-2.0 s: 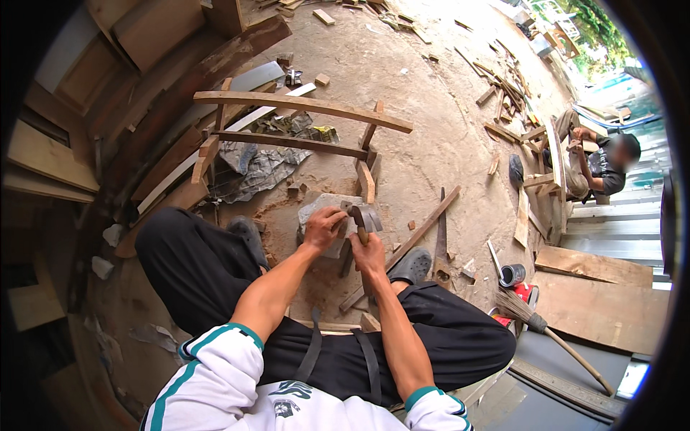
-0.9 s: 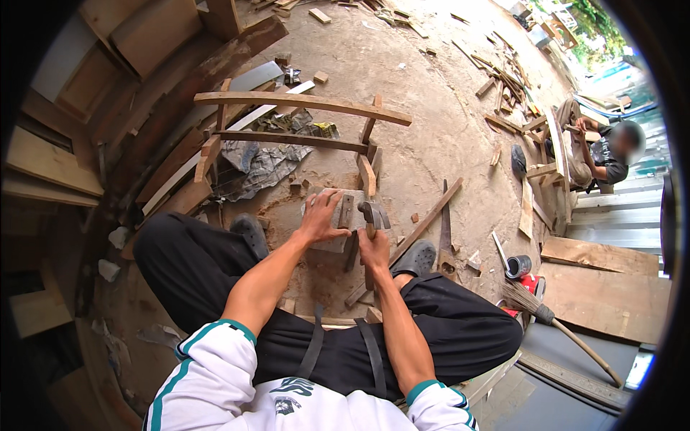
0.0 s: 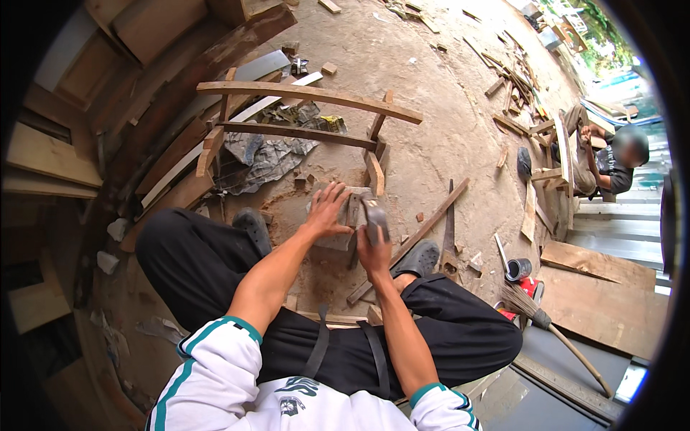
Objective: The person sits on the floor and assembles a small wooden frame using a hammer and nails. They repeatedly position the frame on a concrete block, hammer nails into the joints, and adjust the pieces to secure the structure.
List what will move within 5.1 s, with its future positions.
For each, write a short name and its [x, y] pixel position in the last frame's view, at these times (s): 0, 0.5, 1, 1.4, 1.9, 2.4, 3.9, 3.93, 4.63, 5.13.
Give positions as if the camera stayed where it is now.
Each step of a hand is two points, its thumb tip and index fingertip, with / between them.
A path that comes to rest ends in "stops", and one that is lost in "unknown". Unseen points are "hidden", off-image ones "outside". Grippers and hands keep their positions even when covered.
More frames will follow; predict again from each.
claw hammer with wooden handle: [374, 228] [369, 227] [370, 225] [374, 225] [375, 222] [386, 234] [368, 227] [365, 225] [368, 226] [385, 245]
small rectangular wooden block: [351, 211] [354, 211] [355, 212] [356, 212] [355, 212] [354, 210] [347, 208] [349, 208] [345, 208] [341, 189]
right hand: [360, 228]/[362, 227] [360, 230]/[363, 232] [357, 230]/[360, 233] [360, 233]/[362, 235] [362, 227]/[363, 231] [369, 231]/[371, 233] [359, 220]/[360, 226] [357, 222]/[360, 227] [352, 225]/[355, 226] [370, 239]/[370, 247]

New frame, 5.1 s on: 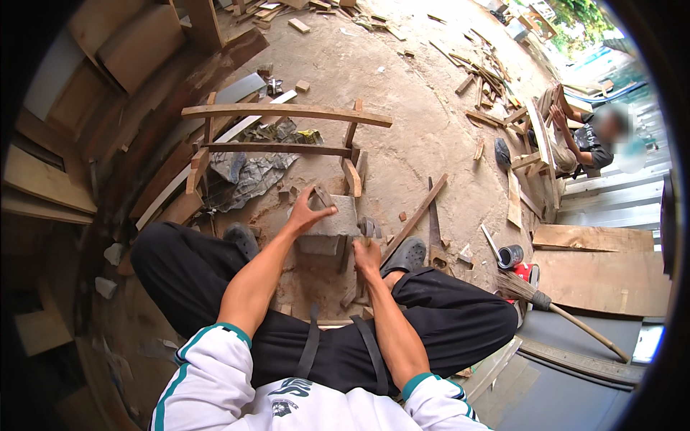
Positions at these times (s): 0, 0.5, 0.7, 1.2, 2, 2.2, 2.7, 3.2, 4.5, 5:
claw hammer with wooden handle: [367, 239] [371, 234] [369, 231] [388, 224] [392, 217] [394, 223] [375, 251] stops
small rectangular wooden block: [323, 196] [321, 171] [324, 172] [340, 193] [350, 210] [336, 201] [318, 195] [327, 217] [272, 204] [181, 188]
wooden frame with curved rail: [281, 148] [281, 148] [281, 148] [281, 148] [281, 148] [281, 148] [281, 148] [281, 148] [264, 176] [263, 177]
left hand: [332, 210]/[317, 186] [291, 164]/[340, 179] [295, 163]/[346, 182] [317, 173]/[352, 211] [338, 191]/[352, 226] [341, 192]/[344, 206] [334, 206]/[308, 192] [333, 236]/[311, 204] [285, 212]/[251, 194] [174, 183]/[174, 184]
right hand: [355, 242]/[356, 249] [354, 233]/[355, 241] [354, 228]/[356, 237] [366, 210]/[367, 216] [366, 207]/[364, 209] [376, 223]/[382, 228] [373, 254]/[380, 255] [335, 170]/[349, 181] [338, 205]/[345, 204] [339, 208]/[345, 203]

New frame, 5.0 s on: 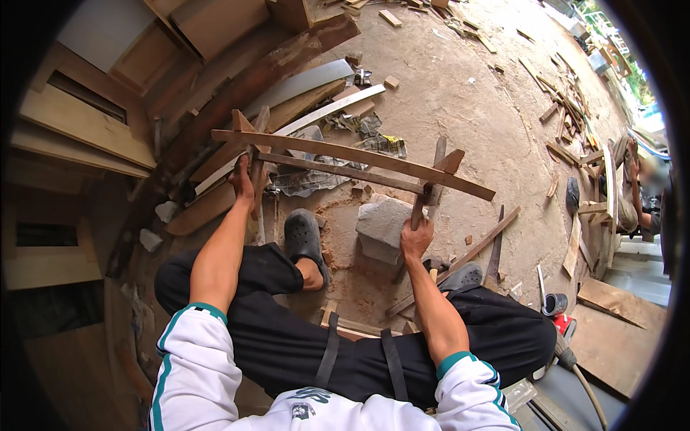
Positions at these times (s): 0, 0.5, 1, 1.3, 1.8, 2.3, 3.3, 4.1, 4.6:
small rectangular wooden block: [252, 164] [250, 157] [249, 146] [247, 145] [277, 153] [387, 195] [392, 212] [408, 217] [408, 217]
wooden frame with curved rail: [341, 170] [339, 160] [343, 159] [341, 160] [359, 168] [349, 162] [356, 163] [357, 164] [350, 156]
left hand: [245, 158]/[245, 157] [236, 149]/[238, 147] [252, 144]/[248, 142] [255, 140]/[252, 138] [293, 144]/[262, 154] [402, 211]/[381, 185] [408, 219]/[384, 205] [405, 235]/[413, 195] [408, 239]/[413, 196]
right hand: [411, 219]/[418, 214] [407, 215]/[414, 211] [407, 217]/[419, 213] [402, 223]/[411, 219] [399, 227]/[410, 224] [392, 226]/[405, 220] [392, 226]/[403, 221] [408, 238]/[411, 236] [424, 271]/[442, 271]

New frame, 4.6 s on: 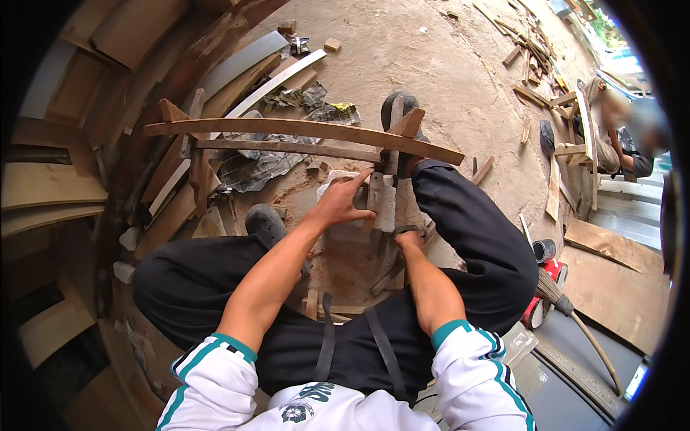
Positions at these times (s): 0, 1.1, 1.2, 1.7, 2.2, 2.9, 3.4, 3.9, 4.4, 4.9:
claw hammer with wooden handle: [409, 237] [408, 225] [403, 220] [394, 209] [393, 209] [402, 213] [400, 205] [413, 208] [400, 202] [401, 204]
small rectangular wooden block: [374, 193] [378, 186] [376, 184] [375, 183] [377, 179] stops
left hand: [378, 217]/[376, 168] [378, 204]/[374, 167] [376, 203]/[372, 168] [371, 196]/[369, 168] [377, 180]/[375, 170] [377, 179]/[374, 169] [378, 188]/[376, 171] stops
right hand: [403, 239]/[422, 235] [395, 211]/[405, 209] [389, 208]/[403, 200] [376, 194]/[385, 186] [377, 197]/[390, 188] [386, 202]/[396, 196] [381, 198]/[405, 179] [399, 193]/[404, 197] [389, 195]/[394, 185] [395, 193]/[398, 179]

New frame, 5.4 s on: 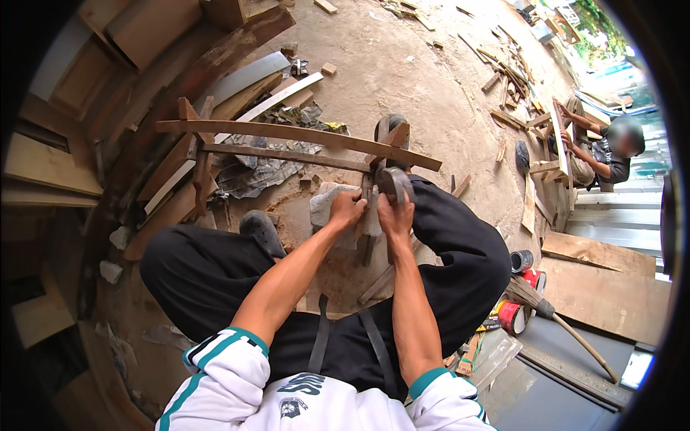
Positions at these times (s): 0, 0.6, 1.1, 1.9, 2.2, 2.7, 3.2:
left hand: [365, 201]/[359, 191] [366, 201]/[362, 191] [370, 201]/[367, 192] [367, 200]/[364, 189] [367, 204]/[360, 188] [367, 217]/[363, 197] [368, 218]/[364, 195]
right hand: [383, 191]/[387, 180] [380, 198]/[382, 185] [379, 202]/[382, 192] [378, 200]/[380, 188] [385, 207]/[392, 196] [377, 203]/[383, 196] [380, 209]/[384, 200]

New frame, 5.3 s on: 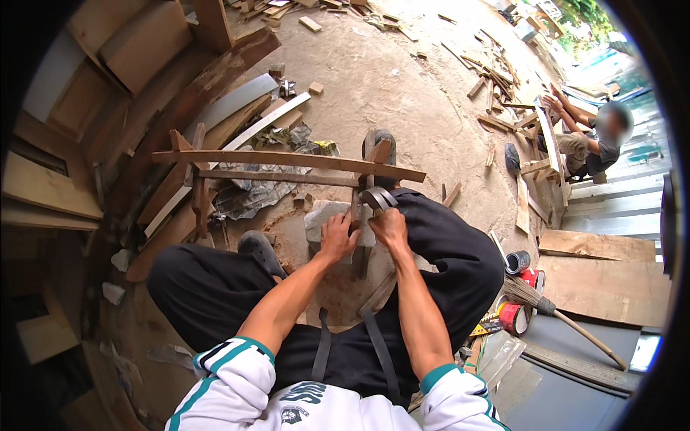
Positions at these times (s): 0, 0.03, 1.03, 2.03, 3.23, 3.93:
claw hammer with wooden handle: [379, 206] [380, 206] [388, 249] [397, 245] stops
small rectangular wooden block: [357, 209] [357, 209] [360, 191] [360, 173] [367, 168] [437, 188]
wooden frame with curved rail: [278, 177] [279, 176] [283, 163] [293, 155] [291, 147] [370, 162]
left hand: [359, 235]/[350, 210] [360, 234]/[351, 209] [364, 216]/[354, 201] [359, 185]/[351, 184] [212, 165]/[207, 164] [296, 167]/[286, 168]
right hand: [371, 218]/[373, 210] [370, 218]/[373, 208] [378, 264]/[384, 268] [401, 251]/[404, 248] [368, 181]/[366, 179] [432, 201]/[433, 199]

